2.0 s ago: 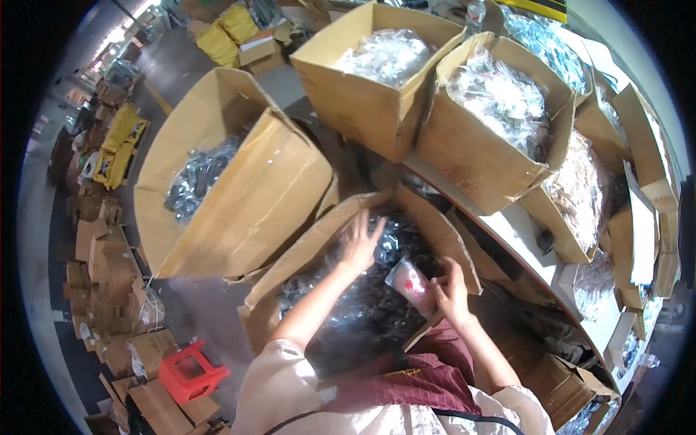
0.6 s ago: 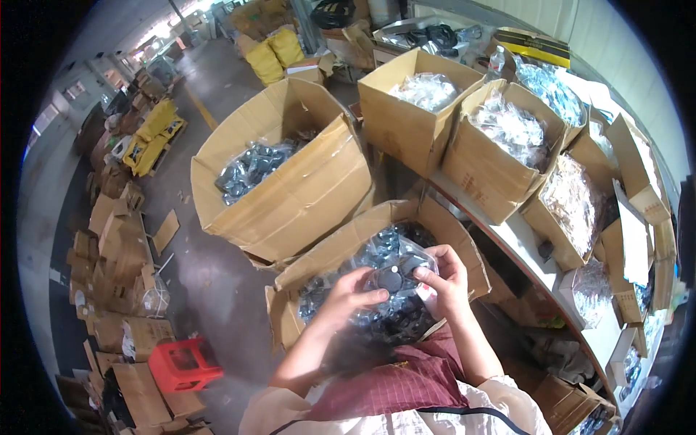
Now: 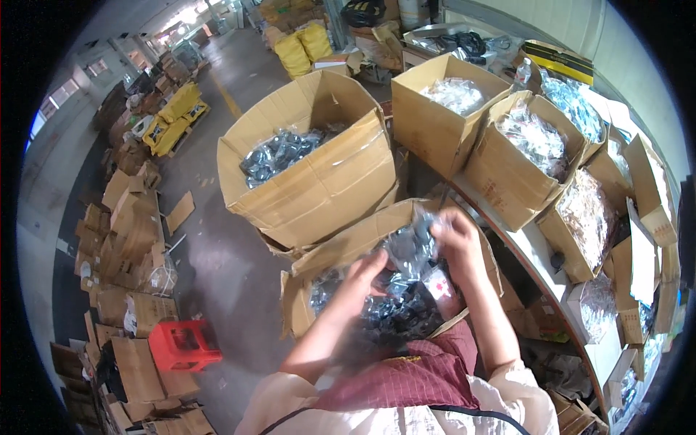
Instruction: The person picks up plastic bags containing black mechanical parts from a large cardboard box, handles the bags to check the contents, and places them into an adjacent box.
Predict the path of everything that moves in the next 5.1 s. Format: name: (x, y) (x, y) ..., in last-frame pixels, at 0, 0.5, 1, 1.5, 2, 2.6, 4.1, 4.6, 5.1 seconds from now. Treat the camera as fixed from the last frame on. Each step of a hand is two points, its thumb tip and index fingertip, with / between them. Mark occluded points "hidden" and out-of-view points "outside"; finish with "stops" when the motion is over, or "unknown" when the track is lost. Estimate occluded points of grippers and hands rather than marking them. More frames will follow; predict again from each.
clear bag of black parts: (411, 245) (363, 260) (393, 251) (378, 256) (194, 284) (369, 270) hidden hidden hidden
left hand: (382, 257)/(390, 264) (360, 280)/(350, 257) (372, 275)/(368, 246) (348, 258)/(350, 240) (197, 279)/(190, 273) (349, 282)/(347, 251) (392, 251)/(390, 247) (375, 256)/(382, 236) (380, 257)/(385, 243)
right hand: (433, 228)/(436, 221) (383, 260)/(377, 236) (403, 265)/(405, 231) (411, 279)/(407, 227) (444, 273)/(442, 258) (389, 286)/(387, 247) (466, 281)/(464, 271) (438, 262)/(422, 251) (436, 272)/(430, 251)

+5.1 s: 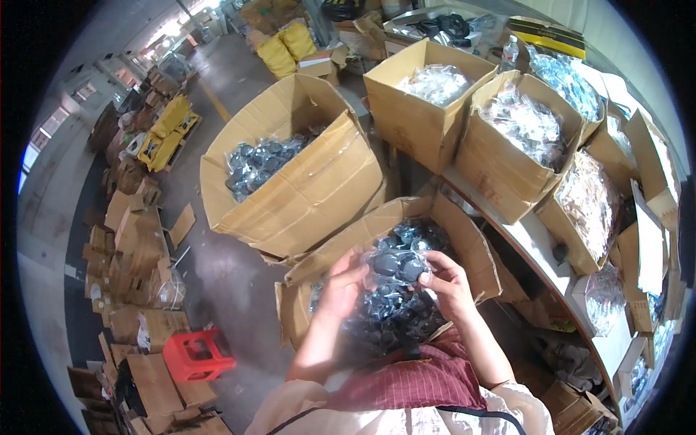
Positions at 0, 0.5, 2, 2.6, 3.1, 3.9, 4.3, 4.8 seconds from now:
clear bag of black parts: hidden hidden hidden (398, 240) (412, 250) (401, 259) (358, 230) hidden
left hand: (363, 267)/(370, 250) (357, 246)/(369, 238) (399, 248)/(386, 233) (406, 251)/(391, 240) (413, 265)/(411, 245) (387, 297)/(387, 258) (326, 245)/(334, 228) (416, 251)/(402, 241)
right hand: (423, 278)/(417, 256) (429, 268)/(422, 246) (432, 300)/(438, 287) (433, 296)/(438, 283) (435, 284)/(431, 268) (420, 269)/(416, 245) (432, 268)/(427, 247) (445, 290)/(446, 277)

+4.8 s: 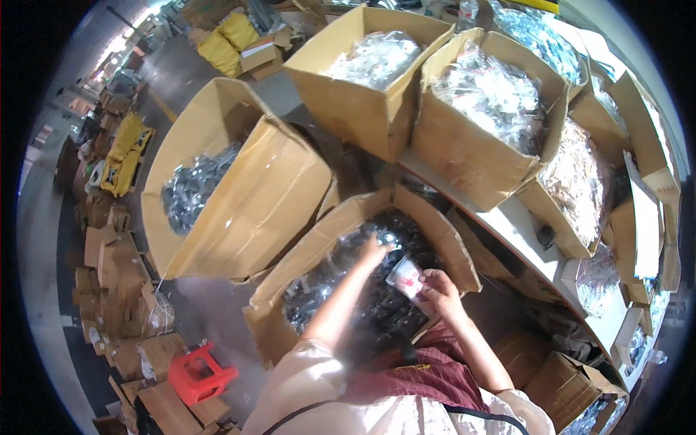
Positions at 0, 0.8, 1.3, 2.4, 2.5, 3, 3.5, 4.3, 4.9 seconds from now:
clear bag of black parts: (385, 239) (375, 284) (325, 308) (338, 307) (333, 300) hidden hidden hidden hidden
clear bag of black parts: hidden hidden hidden hidden hidden hidden (395, 268) (342, 344) (291, 376)
left hand: (390, 244)/(376, 233) (372, 291)/(374, 272) (313, 317)/(311, 285) (327, 313)/(330, 284) (293, 293)/(300, 266) (388, 259)/(396, 241) (386, 273)/(396, 259) (323, 361)/(332, 325) (280, 393)/(281, 363)
right hand: (424, 291)/(424, 276) (386, 292)/(383, 276) (353, 329)/(348, 289) (369, 320)/(365, 281) (383, 309)/(375, 280) (448, 280)/(447, 267) (440, 284)/(436, 277) (362, 372)/(370, 326) (314, 390)/(312, 368)

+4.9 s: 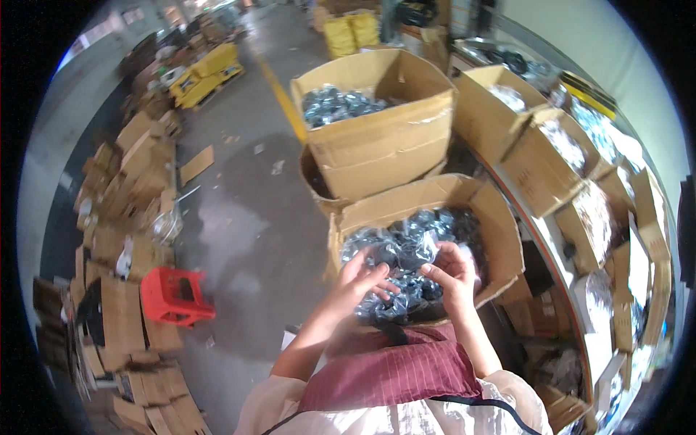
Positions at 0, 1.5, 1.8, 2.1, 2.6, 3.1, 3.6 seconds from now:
clear bag of black parts: hidden hidden hidden hidden (337, 100) (384, 97) hidden
left hand: (385, 268)/(386, 248) (366, 296)/(369, 294) (339, 296)/(344, 299) (313, 190)/(322, 189) (324, 127)/(323, 94) (386, 109)/(379, 96) (403, 103)/(396, 94)
right hand: (425, 270)/(432, 246) (235, 388)/(235, 379) (199, 358)/(195, 350) (174, 288)/(178, 303) (420, 267)/(433, 262) (437, 264)/(441, 261) (461, 236)/(472, 231)

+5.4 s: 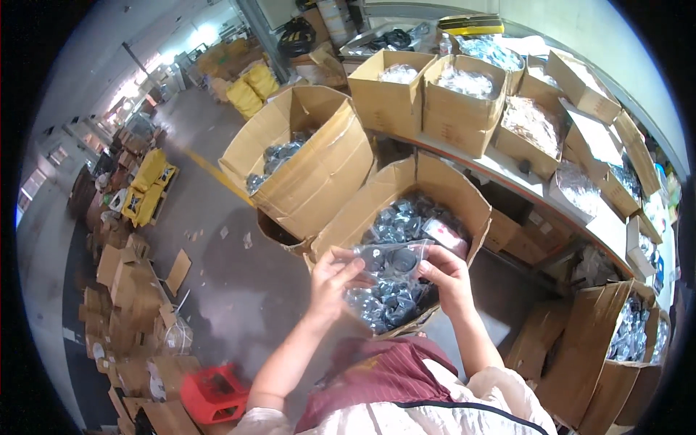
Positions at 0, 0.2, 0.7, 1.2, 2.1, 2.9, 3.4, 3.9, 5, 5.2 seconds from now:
clear bag of black parts: (389, 261) (375, 241) hidden hidden hidden hidden hidden hidden hidden hidden
clear bag of black parts: hidden hidden (366, 258) (365, 224) (318, 187) hidden hidden hidden hidden hidden
left hand: (361, 261)/(356, 258) (345, 240)/(338, 234) (257, 167)/(273, 164) (267, 183)/(277, 180) (276, 190)/(287, 172) (277, 165)/(285, 156) (275, 167)/(281, 160) (284, 181)/(289, 176) (285, 194)/(285, 200) (280, 174)/(282, 177)
right hand: (421, 269)/(419, 252) (404, 255)/(403, 238) (360, 266)/(372, 249) (375, 227)/(373, 228) (351, 220)/(358, 208) (382, 318)/(391, 312) (371, 325)/(380, 319) (376, 326)/(385, 320) (377, 325)/(382, 321) (382, 305)/(383, 303)

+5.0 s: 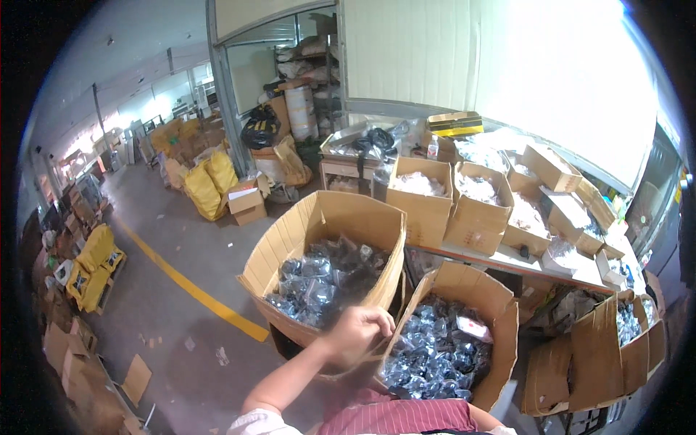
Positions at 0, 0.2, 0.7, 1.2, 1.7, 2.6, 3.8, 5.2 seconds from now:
clear bag of black parts: hidden hidden (435, 309) (418, 317) (412, 302) (356, 271) hidden hidden
clear bag of black parts: hidden hidden hidden hidden (437, 354) (435, 360) (435, 353) (429, 327)
clear bag of black parts: hidden hidden hidden hidden (437, 335) (435, 342) (418, 322) hidden
left hand: (377, 326)/(384, 333) (367, 304)/(376, 307) (418, 324)/(419, 299) (412, 325)/(411, 308) (392, 303)/(389, 291) (335, 280)/(341, 271) (403, 337)/(402, 298) (416, 339)/(418, 324)
right hand: (430, 421)/(427, 416) (438, 402)/(431, 401) (444, 336)/(435, 319) (436, 342)/(429, 326) (452, 340)/(441, 324) (452, 344)/(440, 330) (456, 336)/(432, 312) (463, 331)/(441, 312)

